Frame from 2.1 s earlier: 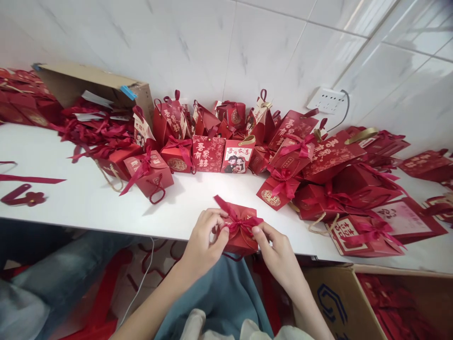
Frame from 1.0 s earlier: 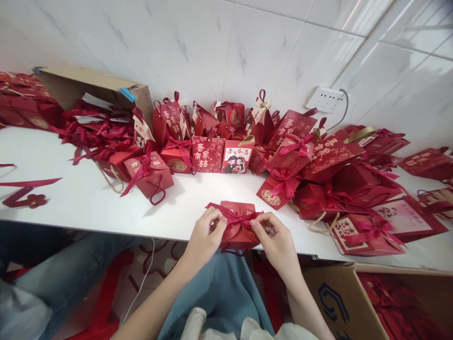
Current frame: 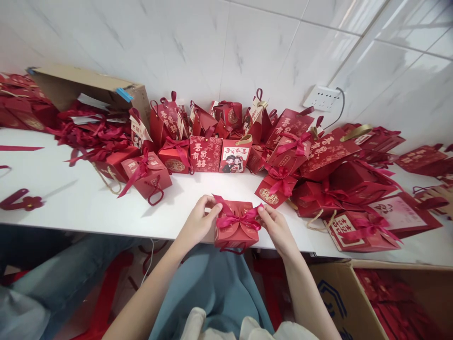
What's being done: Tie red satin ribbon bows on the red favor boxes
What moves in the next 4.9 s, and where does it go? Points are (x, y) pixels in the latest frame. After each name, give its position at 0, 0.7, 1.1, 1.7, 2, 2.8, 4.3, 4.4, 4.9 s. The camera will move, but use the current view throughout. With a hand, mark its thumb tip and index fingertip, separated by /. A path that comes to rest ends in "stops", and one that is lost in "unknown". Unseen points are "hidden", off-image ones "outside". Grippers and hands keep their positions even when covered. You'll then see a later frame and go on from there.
red favor box with satin bow and red cord handles: (236, 226) (237, 225) (237, 224) (238, 223) (238, 225) (223, 202) (223, 214) (222, 215) (221, 217)
left hand: (219, 204)/(217, 210) (212, 191)/(211, 195) (226, 215)/(219, 226) (222, 215)/(214, 226) (223, 215)/(213, 225) (192, 193)/(188, 188) (209, 210)/(204, 230) (210, 218)/(205, 239) (189, 216)/(183, 228)
right hand: (260, 207)/(256, 220) (266, 194)/(268, 197) (252, 221)/(256, 231) (255, 219)/(262, 228) (257, 219)/(263, 228) (269, 225)/(265, 242) (223, 234)/(238, 192) (223, 234)/(238, 192) (228, 236)/(248, 188)

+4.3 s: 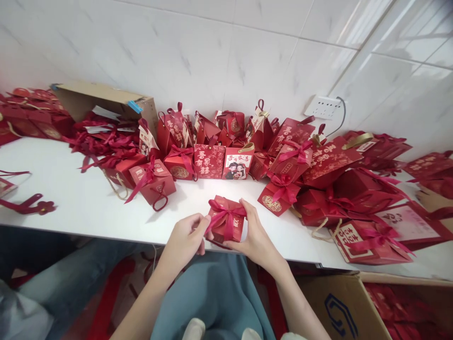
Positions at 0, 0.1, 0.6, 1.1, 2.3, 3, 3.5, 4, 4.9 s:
left hand: (212, 217)/(207, 237) (213, 225)/(207, 246) (192, 223)/(187, 234) (212, 208)/(214, 207) (208, 203)/(209, 203) (212, 209)/(212, 211) (214, 202)/(212, 205) (214, 201)/(208, 210) (211, 201)/(208, 209)
right hand: (226, 241)/(240, 199) (225, 242)/(240, 199) (231, 243)/(251, 196) (217, 234)/(210, 219) (224, 239)/(220, 240) (224, 239)/(219, 240) (226, 244)/(218, 242) (240, 204)/(246, 219) (245, 220)/(248, 215)

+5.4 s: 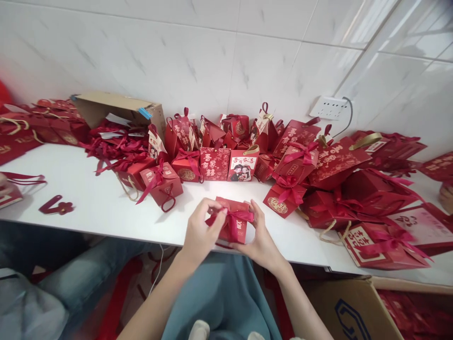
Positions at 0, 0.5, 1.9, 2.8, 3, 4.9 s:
red favor box with satin bow and red cord handles: (231, 222) (246, 220) (246, 225) (337, 223) (398, 246) hidden
left hand: (223, 210)/(222, 211) (256, 258)/(263, 257) (262, 266)/(271, 265) (272, 250)/(275, 230) (265, 255)/(280, 235) unknown

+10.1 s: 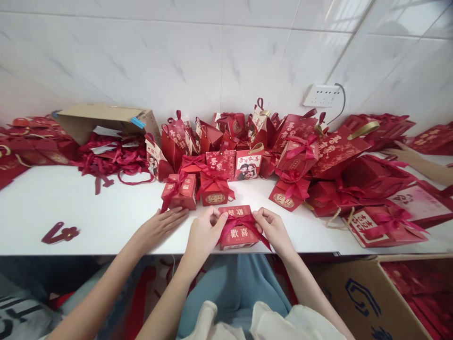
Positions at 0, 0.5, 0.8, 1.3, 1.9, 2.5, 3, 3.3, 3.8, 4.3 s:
red favor box with satin bow and red cord handles: (236, 228) (237, 228) (236, 231) (236, 230) (233, 231) (232, 230) (233, 230) (233, 228) (256, 220) (269, 222)
left hand: (224, 213)/(221, 224) (226, 222)/(220, 232) (223, 220)/(219, 231) (225, 211)/(223, 216) (220, 224)/(213, 238) (217, 224)/(212, 239) (218, 223)/(212, 236) (222, 226)/(220, 230) (262, 260)/(267, 263) (269, 255)/(276, 260)
right hand: (252, 210)/(259, 224) (250, 220)/(260, 232) (249, 218)/(259, 231) (246, 226)/(252, 239) (248, 219)/(256, 235) (248, 216)/(260, 233) (253, 233)/(254, 214) (241, 249)/(248, 203) (258, 239)/(293, 208) (266, 241)/(298, 215)

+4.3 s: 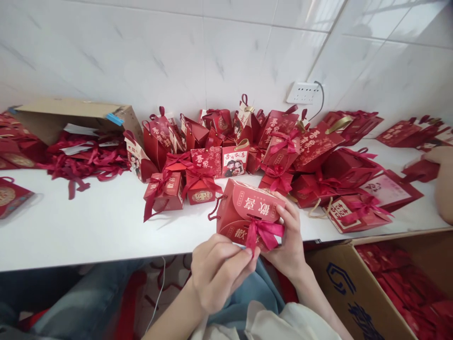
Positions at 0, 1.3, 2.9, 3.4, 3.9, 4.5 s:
red favor box with satin bow and red cord handles: (249, 215) outside outside hidden hidden hidden
left hand: (250, 248)/(255, 252) (280, 237)/(305, 230) (286, 239)/(315, 231) (274, 242)/(296, 230) (238, 213)/(245, 203) (185, 188)/(187, 196)
right hand: (250, 235)/(277, 207) outside outside unknown

